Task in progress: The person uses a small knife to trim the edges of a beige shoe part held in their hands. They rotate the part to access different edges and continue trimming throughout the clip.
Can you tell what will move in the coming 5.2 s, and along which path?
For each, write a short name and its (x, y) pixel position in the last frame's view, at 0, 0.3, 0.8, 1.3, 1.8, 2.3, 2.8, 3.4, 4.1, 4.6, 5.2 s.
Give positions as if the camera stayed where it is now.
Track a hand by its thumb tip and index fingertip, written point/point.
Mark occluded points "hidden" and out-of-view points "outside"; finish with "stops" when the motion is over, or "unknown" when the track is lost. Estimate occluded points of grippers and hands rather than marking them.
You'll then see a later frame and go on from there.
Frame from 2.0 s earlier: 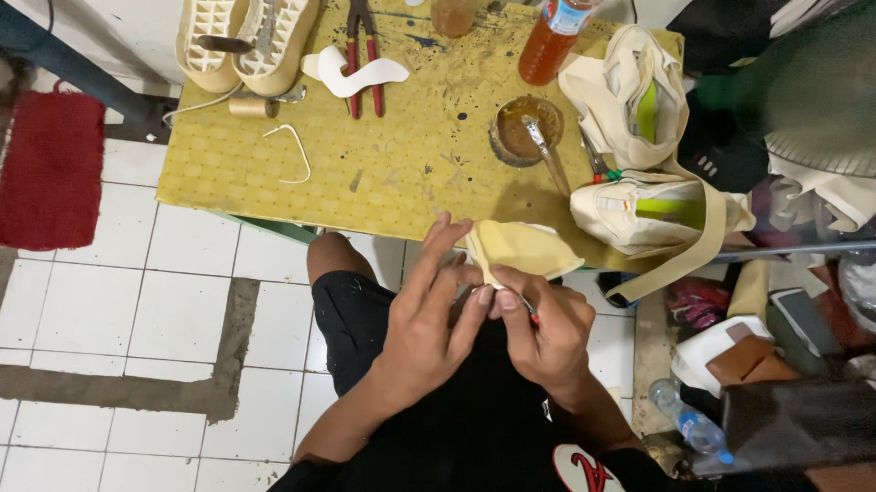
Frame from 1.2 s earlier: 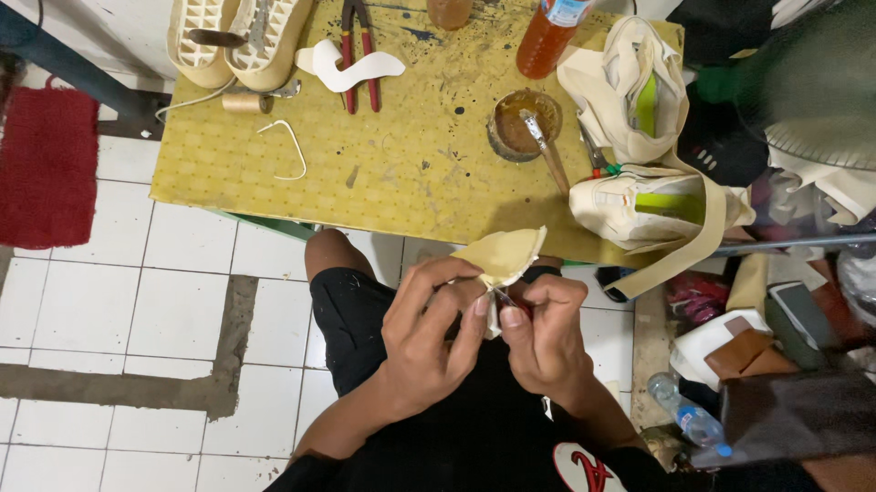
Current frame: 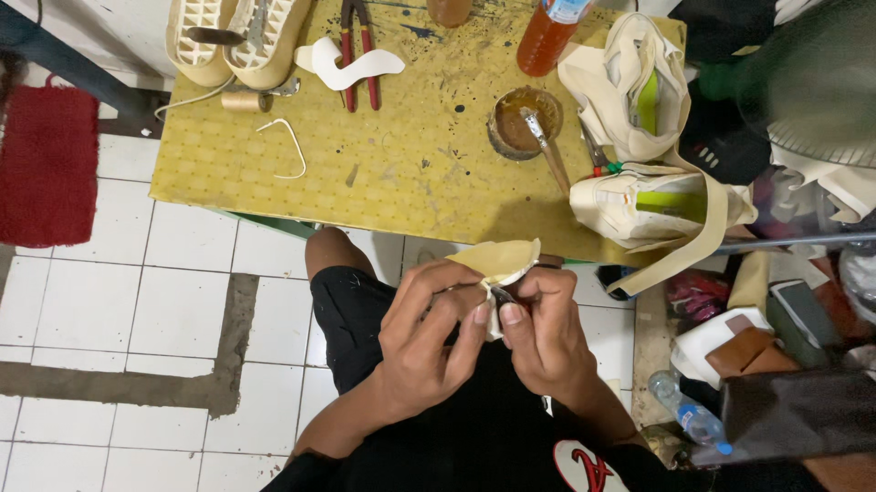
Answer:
red utility knife: (509, 299) (510, 305) (513, 315) (522, 324) (529, 324) (531, 325) (532, 326) (530, 326) (557, 321) (535, 341) (520, 313)
left hand: (478, 302)/(481, 297) (478, 307)/(480, 302) (476, 311)/(480, 308) (474, 316)/(476, 310) (481, 328)/(484, 310) (484, 327)/(484, 311) (489, 324)/(488, 312) (488, 322)/(486, 308) (476, 314)/(481, 304) (476, 295)/(473, 293) (481, 295)/(469, 302)
right hand: (514, 308)/(524, 299) (511, 312)/(521, 311) (512, 325)/(519, 314) (508, 327)/(513, 324) (513, 325)/(520, 312) (516, 325)/(521, 317) (512, 324)/(526, 318) (512, 324)/(527, 314) (517, 306)/(516, 295) (502, 309)/(501, 291) (506, 314)/(516, 303)

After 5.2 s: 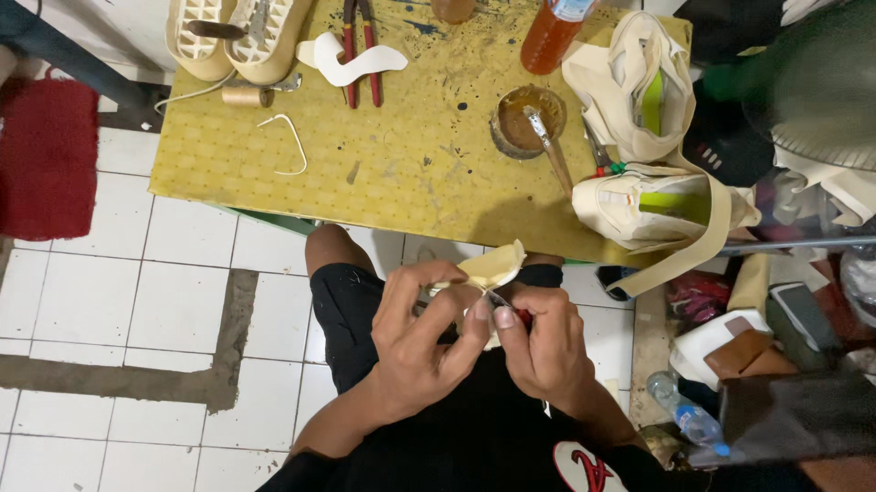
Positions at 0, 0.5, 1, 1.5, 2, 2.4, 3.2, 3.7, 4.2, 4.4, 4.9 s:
beige padded shoe tongue: (490, 271) (490, 271) (487, 269) (487, 274) (490, 278) (493, 278) (488, 248) (502, 272) (378, 180) (347, 134) (337, 127)
red utility knife: (520, 314) (517, 312) (514, 310) (521, 311) (521, 319) (523, 321) (572, 276) (577, 301) (555, 283) (492, 320) (470, 358)
left hand: (481, 297)/(469, 303) (483, 299)/(474, 301) (480, 299)/(471, 300) (481, 306)/(476, 305) (482, 315)/(479, 312) (480, 316)/(480, 311) (358, 278)/(421, 209) (486, 270)/(480, 262) (380, 194)/(367, 187) (346, 155)/(330, 147) (326, 149)/(323, 159)
right hand: (506, 315)/(516, 304) (505, 314)/(519, 306) (505, 313)/(518, 307) (507, 312)/(522, 305) (508, 323)/(521, 311) (509, 324)/(523, 313) (525, 262)/(528, 271) (523, 289)/(540, 317) (527, 272)/(536, 252) (466, 321)/(471, 297) (447, 357)/(448, 372)

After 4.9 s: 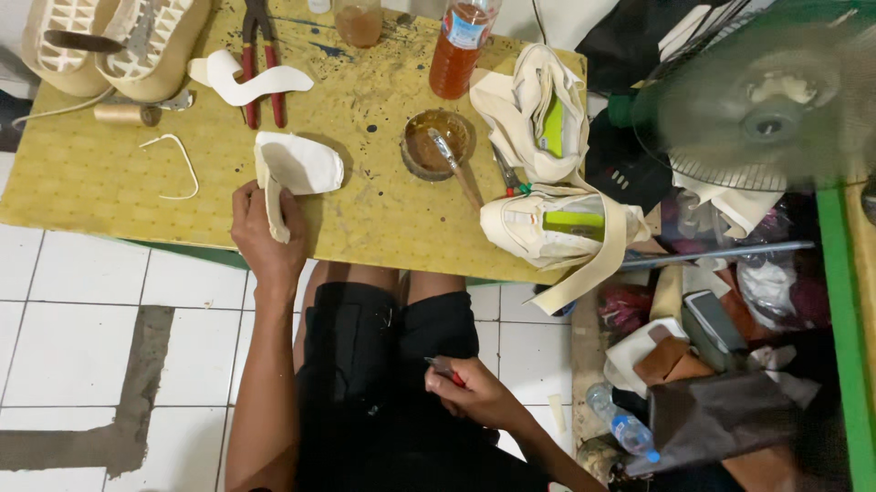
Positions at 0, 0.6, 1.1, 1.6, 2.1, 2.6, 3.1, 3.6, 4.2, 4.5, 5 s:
beige padded shoe tongue: (290, 169) (286, 178) (330, 144) (351, 156) (438, 272) (480, 301) (491, 300) (503, 326) (529, 307) (507, 300) (496, 286)
red utility knife: (450, 374) (509, 339) (504, 337) (513, 325) (506, 363) (520, 357) (547, 365) (590, 311) (571, 256) (558, 271) (569, 313)
left hand: (281, 193)/(280, 202) (280, 204)/(277, 212) (329, 167)/(324, 168) (365, 180)/(350, 175) (444, 297)/(411, 267) (481, 332)/(436, 293) (488, 336)/(495, 335) (485, 358)/(530, 381) (477, 404)/(502, 334) (525, 350)/(492, 323) (473, 325)/(468, 318)
right hand: (428, 378)/(431, 393) (485, 333)/(475, 330) (481, 338)/(475, 320) (493, 324)/(489, 312) (485, 364)/(480, 325) (500, 358)/(493, 350) (512, 358)/(503, 369) (532, 305)/(545, 261) (534, 259)/(539, 271) (522, 264)/(533, 275) (535, 279)/(553, 296)

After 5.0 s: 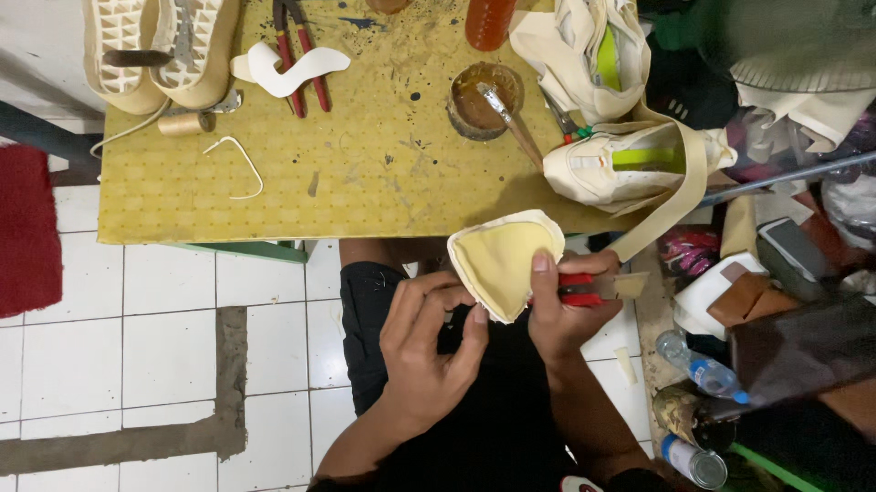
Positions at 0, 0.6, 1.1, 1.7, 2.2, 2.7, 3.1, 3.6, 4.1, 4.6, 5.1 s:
beige padded shoe tongue: (502, 262) (476, 272) (484, 284) (487, 287) (490, 287) (492, 288) (492, 287) (491, 302) (514, 277) (489, 292) (489, 293)
red utility knife: (582, 288) (523, 321) (511, 324) (514, 328) (513, 329) (515, 331) (512, 329) (569, 325) (540, 365) (522, 318) (512, 316)
left hand: (478, 305)/(473, 297) (472, 297)/(471, 297) (483, 306)/(481, 307) (485, 307)/(483, 308) (484, 309)/(482, 310) (486, 312)/(483, 311) (485, 311)/(482, 312) (478, 305)/(482, 307) (481, 296)/(481, 293) stops
right hand: (545, 254)/(565, 271) (535, 334)/(529, 270) (524, 326)/(505, 269) (531, 323)/(496, 271) (525, 326)/(498, 270) (526, 327)/(500, 273) (519, 332)/(500, 271) (512, 310)/(510, 297) (511, 342)/(509, 307) (528, 328)/(530, 314) (520, 327)/(518, 311)

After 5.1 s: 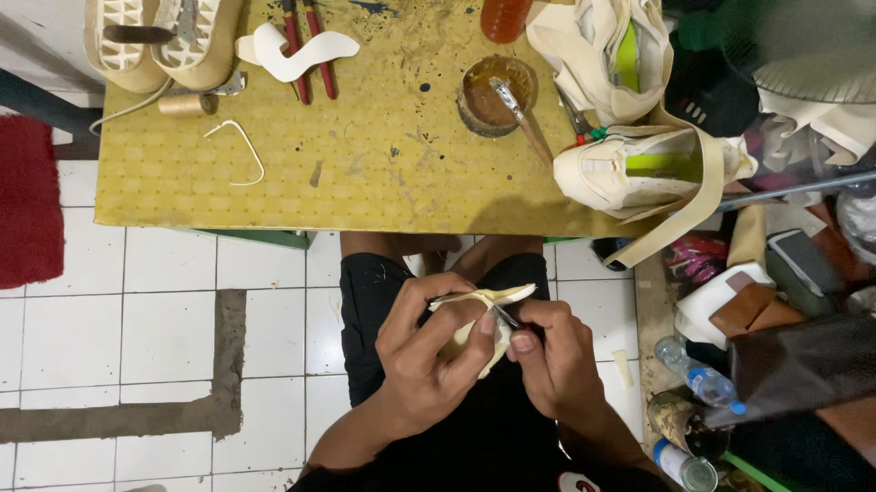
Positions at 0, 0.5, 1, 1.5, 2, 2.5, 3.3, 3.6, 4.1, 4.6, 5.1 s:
beige padded shoe tongue: (490, 301) (493, 300) (496, 301) (501, 300) (506, 301) (527, 278) (499, 277) (502, 279) (507, 281) stops
red utility knife: (512, 324) (509, 320) (509, 323) (511, 319) (522, 323) (540, 344) (513, 316) (519, 321) stops
right hand: (520, 336)/(519, 318) (518, 336)/(516, 312) (520, 338)/(518, 320) (520, 331)/(519, 319) (529, 335)/(535, 308) (512, 307)/(508, 301) (515, 326)/(518, 311) (515, 329)/(520, 313) (518, 331)/(522, 312) (518, 327)/(521, 314) (517, 328)/(519, 321)

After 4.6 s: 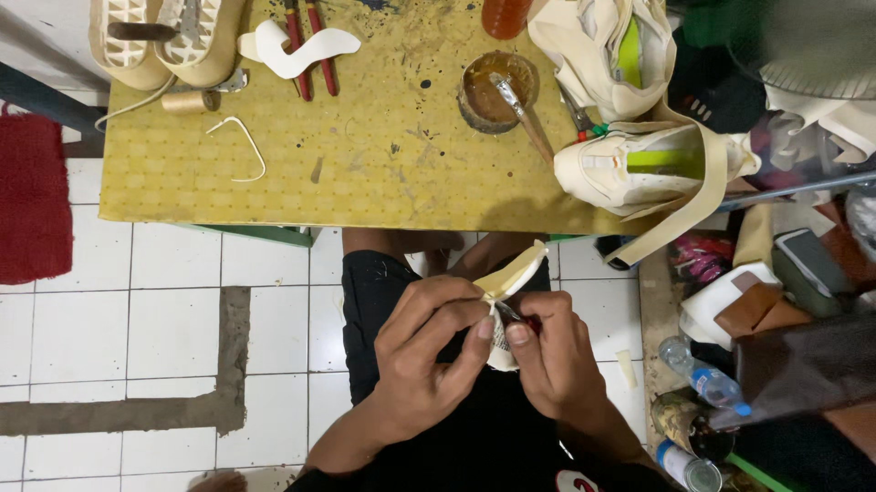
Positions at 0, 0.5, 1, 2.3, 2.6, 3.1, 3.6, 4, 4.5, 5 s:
beige padded shoe tongue: (506, 282) (510, 282) (510, 285) (509, 285) (508, 287) (511, 281) (513, 285) (512, 284) (511, 292) (523, 290)
red utility knife: (520, 320) (521, 321) (544, 331) (511, 318) (510, 318) (513, 316) (514, 315) (513, 315) (569, 319) (557, 345)
left hand: (485, 313)/(488, 315) (491, 320)/(489, 322) (489, 325)/(491, 325) (483, 308)/(486, 306) (483, 311)/(484, 307) (488, 315)/(486, 311) (488, 316)/(487, 314) (489, 316)/(486, 312) (484, 316)/(487, 319) (480, 301)/(482, 297)
right hand: (519, 328)/(522, 314) (518, 329)/(520, 322) (519, 340)/(545, 305) (517, 326)/(525, 324) (515, 329)/(523, 325) (516, 325)/(522, 323) (516, 327)/(523, 322) (516, 324)/(521, 322) (528, 303)/(537, 267) (520, 321)/(524, 312)

